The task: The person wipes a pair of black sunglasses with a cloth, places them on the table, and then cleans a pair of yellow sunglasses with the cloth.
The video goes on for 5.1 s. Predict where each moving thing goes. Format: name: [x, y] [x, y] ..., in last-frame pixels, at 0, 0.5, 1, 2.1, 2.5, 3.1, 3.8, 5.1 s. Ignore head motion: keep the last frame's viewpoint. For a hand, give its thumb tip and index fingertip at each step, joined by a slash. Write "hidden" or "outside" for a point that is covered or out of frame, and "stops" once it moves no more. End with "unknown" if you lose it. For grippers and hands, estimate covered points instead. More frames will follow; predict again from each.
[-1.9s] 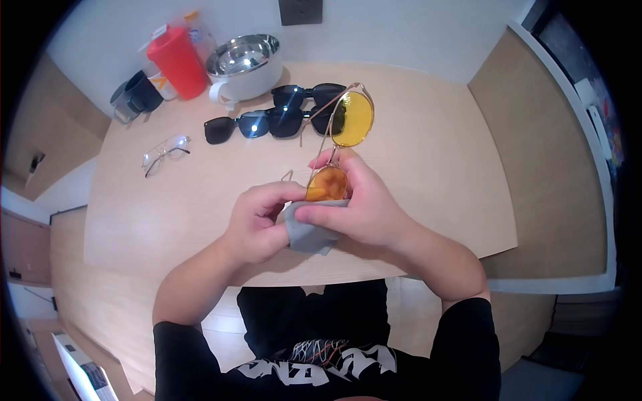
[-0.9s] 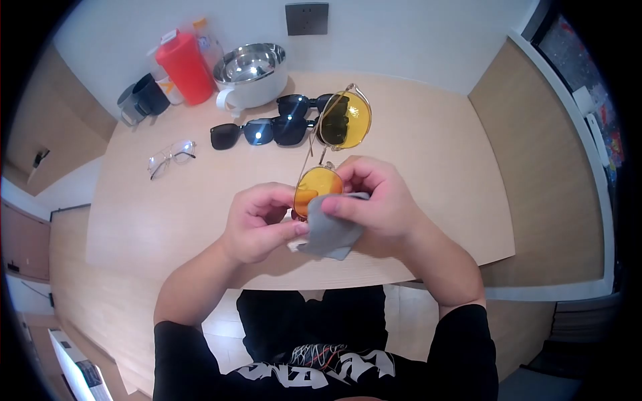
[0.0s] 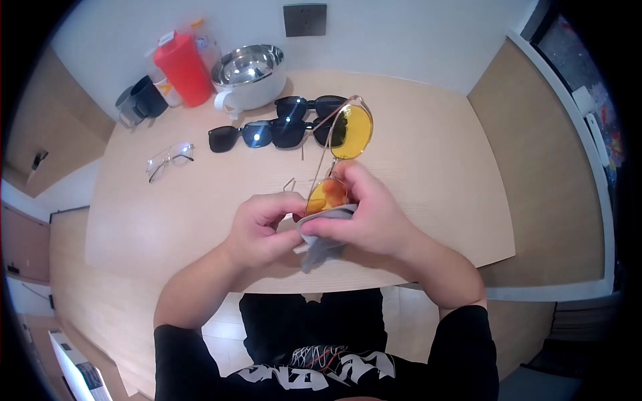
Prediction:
yellow-lens sunglasses with gold frame: [334, 168] [337, 171] [317, 158] [333, 162] [319, 151] [320, 151] [339, 164] [336, 168]
grey cleaning cloth: [322, 239] [318, 238] [349, 222] [340, 231] [345, 218] [357, 215] [329, 228] [321, 234]
left hand: [305, 234]/[313, 211] [305, 234]/[313, 219] [301, 235]/[300, 206] [300, 237]/[300, 214] [290, 230]/[285, 206] [296, 230]/[289, 205] [307, 233]/[308, 217] [304, 235]/[305, 218]
right hand: [308, 223]/[331, 192] [310, 226]/[324, 184] [349, 177]/[352, 178] [357, 172]/[321, 179] [364, 155]/[342, 169] [375, 169]/[364, 172] [314, 215]/[330, 192] [306, 227]/[314, 200]

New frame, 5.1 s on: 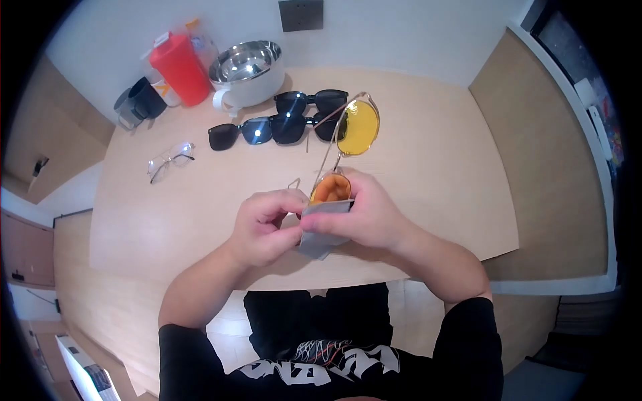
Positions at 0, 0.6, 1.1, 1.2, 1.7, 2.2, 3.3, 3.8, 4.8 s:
yellow-lens sunglasses with gold frame: [337, 163] [338, 163] [348, 174] [344, 170] [348, 174] [347, 173] [351, 179] [349, 183] [346, 178]
grey cleaning cloth: [323, 231] [333, 213] [349, 200] [337, 214] [325, 232] [329, 219] [382, 173] [392, 185] [378, 207]
left hand: [306, 232]/[307, 215] [307, 229]/[310, 215] [312, 236]/[318, 225] [312, 236]/[316, 222] [311, 234]/[319, 219] [313, 234]/[319, 224] [314, 236]/[318, 222] [305, 244]/[309, 227] [299, 241]/[299, 222]
right hand: [308, 224]/[316, 196] [324, 186]/[334, 174] [348, 159]/[356, 144] [328, 184]/[338, 161] [314, 207]/[327, 162] [327, 184]/[344, 149] [393, 125]/[389, 125] [408, 135]/[394, 134] [381, 167]/[372, 157]

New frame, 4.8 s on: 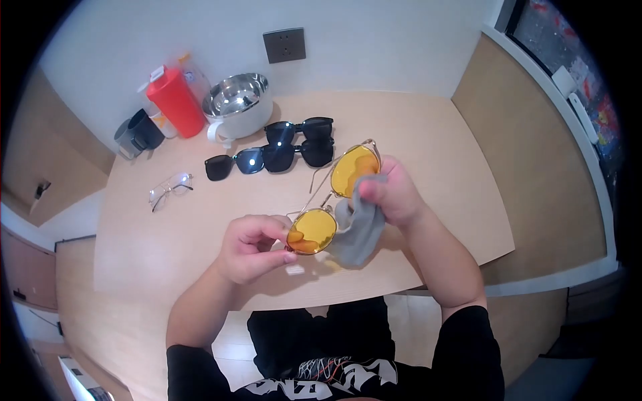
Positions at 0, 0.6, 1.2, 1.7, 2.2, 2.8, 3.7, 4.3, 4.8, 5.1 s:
yellow-lens sunglasses with gold frame: [329, 200] [329, 201] [330, 207] [331, 204] [321, 187] [299, 172] [311, 191] [312, 191] [316, 189] [327, 194]
grey cleaning cloth: [359, 225] [357, 227] [376, 202] [346, 236] [348, 211] [343, 215] [301, 218] [302, 217] [296, 204] [309, 206]
left hand: [290, 261]/[288, 243] [292, 258]/[290, 242] [291, 261]/[291, 245] [297, 264]/[295, 246] [289, 253]/[285, 234] [275, 238]/[270, 217] [289, 239]/[293, 224] [293, 242]/[298, 231] [297, 238]/[299, 225] [301, 244]/[307, 231]
right hand: [358, 188]/[350, 179] [341, 195]/[352, 189] [374, 155]/[390, 170] [329, 214]/[335, 195] [334, 194]/[367, 193] [348, 193]/[357, 187] [312, 246]/[296, 235] [324, 235]/[303, 221] [317, 230]/[300, 214] [346, 188]/[334, 172]

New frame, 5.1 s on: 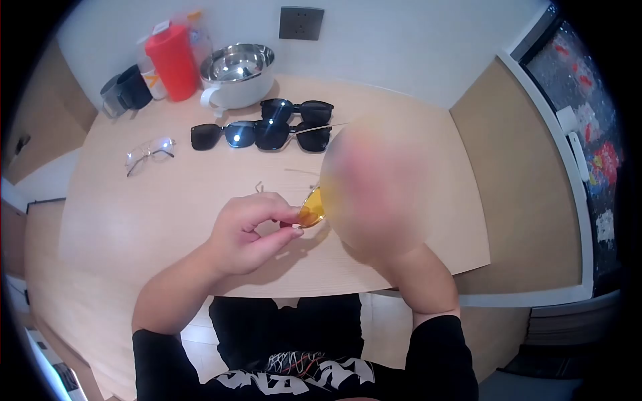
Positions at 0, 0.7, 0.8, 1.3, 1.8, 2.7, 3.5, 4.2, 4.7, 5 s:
yellow-lens sunglasses with gold frame: [329, 180] [306, 146] [314, 152] [324, 168] [334, 181] [339, 188] [329, 177] [320, 169] [295, 205] [293, 220]
grey cleaning cloth: [308, 190] [333, 199] [336, 187] [334, 190] [333, 204] [327, 196] [321, 205] [311, 216] [346, 189] [340, 191]
left hand: [293, 230]/[302, 217] [273, 226]/[274, 200] [277, 228]/[278, 202] [283, 238]/[284, 218] [289, 248]/[290, 228] [270, 241]/[273, 217] [277, 239]/[279, 215] [278, 226]/[285, 209] [262, 248]/[268, 236] [259, 257]/[263, 248]
right hand: [350, 177]/[343, 158] [341, 163]/[331, 155] [349, 156]/[336, 149] [342, 179]/[323, 159] [338, 187]/[325, 174] [330, 228]/[327, 208] [312, 224]/[310, 194] [331, 193]/[329, 186] [377, 149]/[369, 153] [347, 185]/[341, 181]

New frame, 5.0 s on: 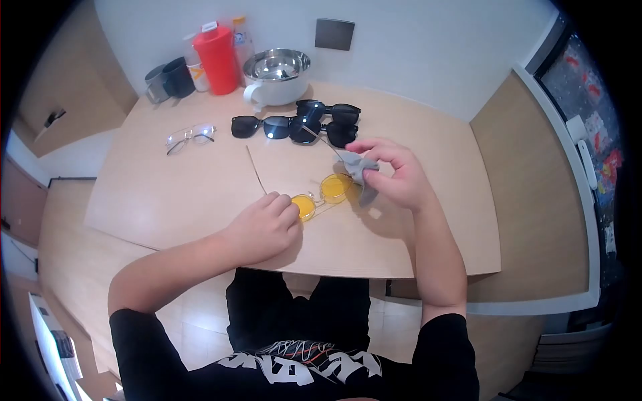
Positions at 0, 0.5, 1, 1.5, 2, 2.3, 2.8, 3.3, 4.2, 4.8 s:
yellow-lens sunglasses with gold frame: [318, 199] [316, 205] [308, 201] [310, 200] [289, 169] [271, 168] [261, 181] [260, 196] [253, 203] [261, 229]
grey cleaning cloth: [361, 174] [342, 198] [343, 189] [343, 185] [326, 222] [317, 221] [321, 224] [326, 210] [342, 173] [297, 234]
left hand: [284, 230]/[289, 222] [273, 227]/[280, 217] [267, 229]/[275, 216] [291, 186]/[296, 174] [266, 110]/[271, 106] [250, 115]/[258, 113] [243, 139]/[254, 137] [239, 151]/[248, 144] [247, 141]/[247, 138] [297, 185]/[294, 183]
right hand: [367, 170]/[362, 167] [338, 198]/[336, 192] [329, 203]/[327, 200] [330, 199]/[319, 188] [332, 209]/[321, 205] [321, 219]/[304, 209] [322, 215]/[332, 209] [317, 190]/[329, 171] [343, 155]/[345, 155] [279, 194]/[273, 193]

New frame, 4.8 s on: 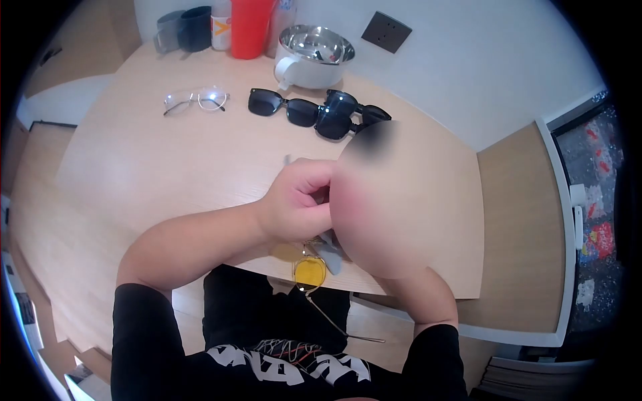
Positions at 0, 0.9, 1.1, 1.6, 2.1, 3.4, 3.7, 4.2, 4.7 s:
yellow-lens sunglasses with gold frame: [303, 250] [338, 260] [330, 259] [311, 251] [317, 254] [316, 263] [310, 267] [304, 274] [304, 268]
grey cleaning cloth: [330, 252] [352, 262] [347, 256] [339, 255] [338, 252] [322, 263] [320, 260] [322, 268] [324, 265]
left hand: [358, 205]/[356, 202] [353, 249]/[350, 239] [354, 236]/[346, 228] [350, 208]/[343, 207] [352, 202]/[345, 200] [354, 215]/[352, 214] [351, 211]/[347, 209] stops
right hand: [316, 202]/[306, 197] [328, 206]/[316, 215] [324, 208]/[313, 210] [313, 226]/[306, 203] [312, 236]/[304, 206] [303, 230]/[293, 214] [297, 249]/[288, 218] [299, 237]/[289, 215] [309, 251]/[288, 226]

